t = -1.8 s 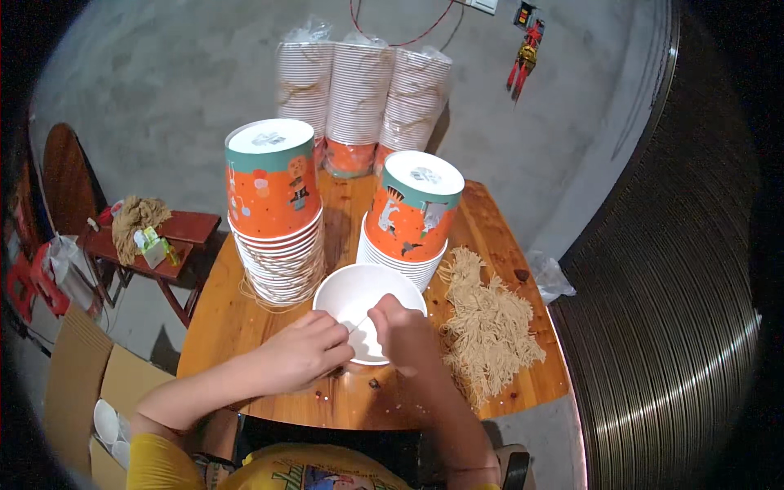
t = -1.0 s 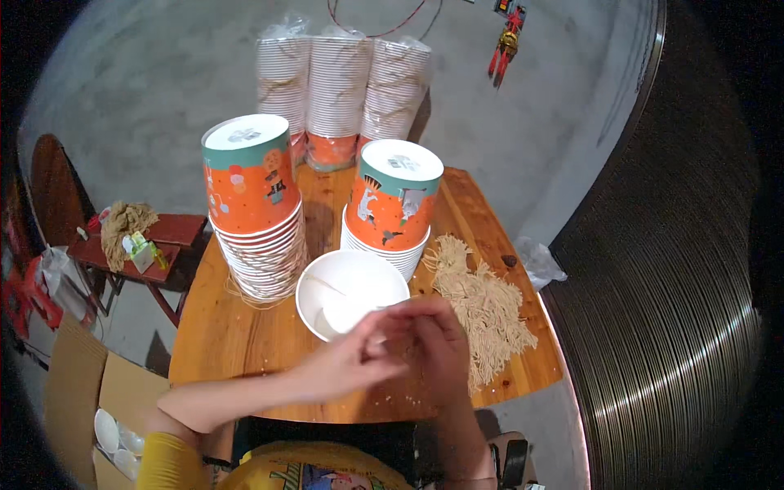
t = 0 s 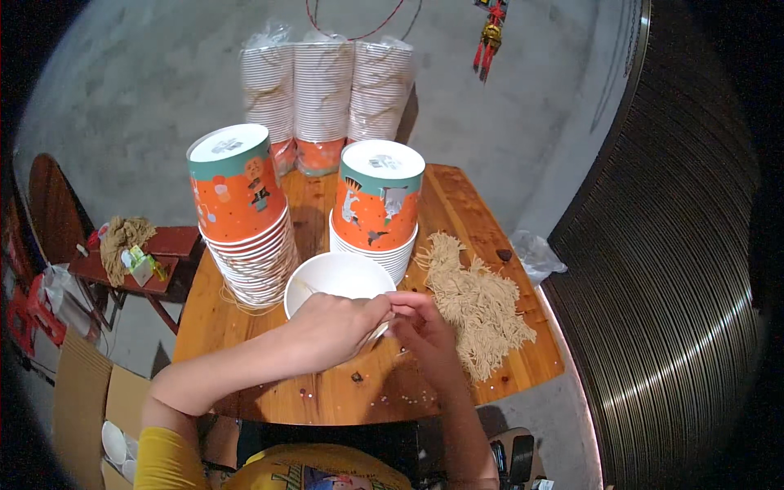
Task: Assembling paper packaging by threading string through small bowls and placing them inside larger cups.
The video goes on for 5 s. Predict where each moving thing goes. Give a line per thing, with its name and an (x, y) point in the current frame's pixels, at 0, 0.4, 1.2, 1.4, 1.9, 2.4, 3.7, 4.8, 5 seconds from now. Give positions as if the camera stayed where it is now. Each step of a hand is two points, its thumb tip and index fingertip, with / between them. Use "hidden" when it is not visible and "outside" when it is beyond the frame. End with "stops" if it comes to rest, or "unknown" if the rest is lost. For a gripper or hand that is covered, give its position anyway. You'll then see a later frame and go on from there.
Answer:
orange paper bucket with white inside: (339, 294) (341, 299) (314, 315) (314, 316) (320, 318) (327, 321) (325, 308) stops
piece of tan string: (382, 327) (396, 316) (338, 294) (346, 294) (357, 291) (365, 295) (372, 309) stops
left hand: (378, 327)/(369, 315) (382, 347)/(371, 326) (299, 327)/(317, 313) (305, 333)/(325, 316) (315, 341)/(332, 327) (322, 350)/(342, 335) (356, 352)/(349, 344) (355, 342)/(354, 339) (353, 338)/(347, 337)
right hand: (397, 315)/(396, 307) (425, 297)/(424, 296) (344, 337)/(346, 331) (342, 344)/(345, 338) (352, 348)/(353, 341) (358, 357)/(359, 355) (376, 356)/(377, 359) (362, 349)/(364, 350) (362, 348)/(365, 349)

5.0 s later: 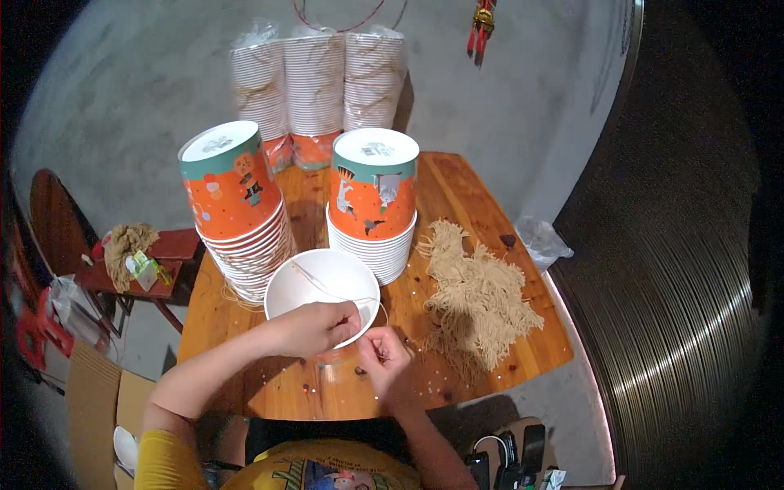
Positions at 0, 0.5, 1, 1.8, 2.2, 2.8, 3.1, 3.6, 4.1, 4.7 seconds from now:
piece of tan string: (370, 299) (362, 306) (378, 306) (361, 292) (358, 299) (356, 296) (348, 296) (335, 286) stops
left hand: (353, 331)/(348, 329) (362, 322)/(365, 309) (370, 324)/(372, 319) (377, 326)/(378, 333) (379, 323)/(380, 326) (375, 331)/(379, 313) (372, 332)/(377, 316) (370, 335)/(378, 319) stops
right hand: (364, 340)/(366, 341) (369, 323)/(371, 320) (392, 325)/(392, 320) (392, 322)/(398, 316) (382, 336)/(388, 333) (385, 328)/(391, 321) (380, 330)/(388, 325) stops

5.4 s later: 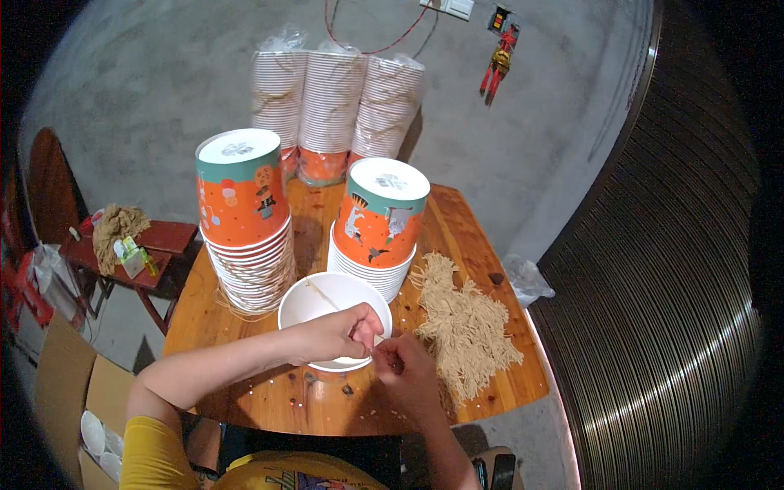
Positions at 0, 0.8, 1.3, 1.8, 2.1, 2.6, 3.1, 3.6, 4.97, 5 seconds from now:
piece of tan string: (337, 307) (348, 316) (344, 315) (340, 309) (340, 310) (351, 317) stops
left hand: (369, 358)/(379, 337) (369, 351)/(365, 346) (366, 349)/(361, 346) (369, 351)/(369, 333) (369, 351)/(370, 332) (372, 352)/(373, 344) (377, 348)/(368, 345) (373, 347)/(372, 342) (367, 350)/(368, 346) (367, 350)/(368, 347)

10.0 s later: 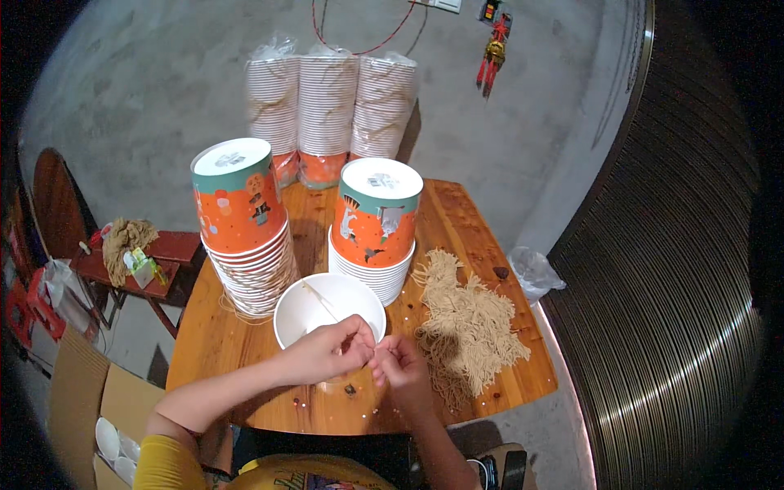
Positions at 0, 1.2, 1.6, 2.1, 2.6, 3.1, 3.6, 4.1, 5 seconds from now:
piece of tan string: (336, 315) (337, 316) (339, 316) (345, 313) (346, 315) (361, 313) (361, 317) (346, 317) (343, 314)
left hand: (367, 354)/(364, 350) (372, 354)/(368, 350) (377, 355)/(375, 352) (373, 341)/(372, 344) (376, 352)/(381, 355) (379, 351)/(379, 359) (379, 349)/(379, 359) (377, 349)/(380, 355) (377, 356)/(385, 341)
right hand: (376, 350)/(375, 352) (389, 341)/(383, 344) (384, 329)/(382, 328) (399, 331)/(396, 329) (381, 326)/(376, 318) (385, 357)/(394, 339) (388, 367)/(393, 351) (379, 366)/(388, 363) (389, 355)/(397, 344)

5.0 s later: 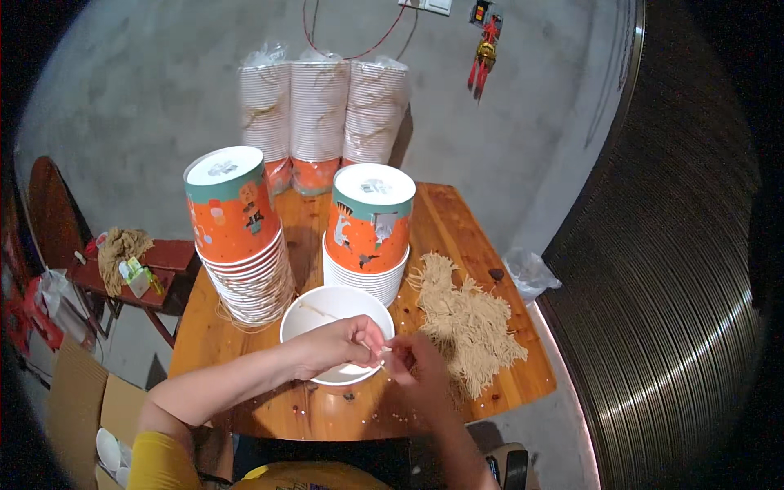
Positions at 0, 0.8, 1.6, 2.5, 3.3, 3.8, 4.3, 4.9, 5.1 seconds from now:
piece of tan string: (339, 320) (347, 313) (351, 318) (354, 313) (361, 317) (357, 316) (352, 313) stops
left hand: (374, 361)/(382, 346) (371, 361)/(380, 343) (367, 370)/(380, 339) (371, 365)/(372, 356) (369, 362)/(368, 357) (369, 360)/(367, 355) (368, 361)/(367, 349) (371, 357)/(372, 339) (371, 357)/(369, 337)

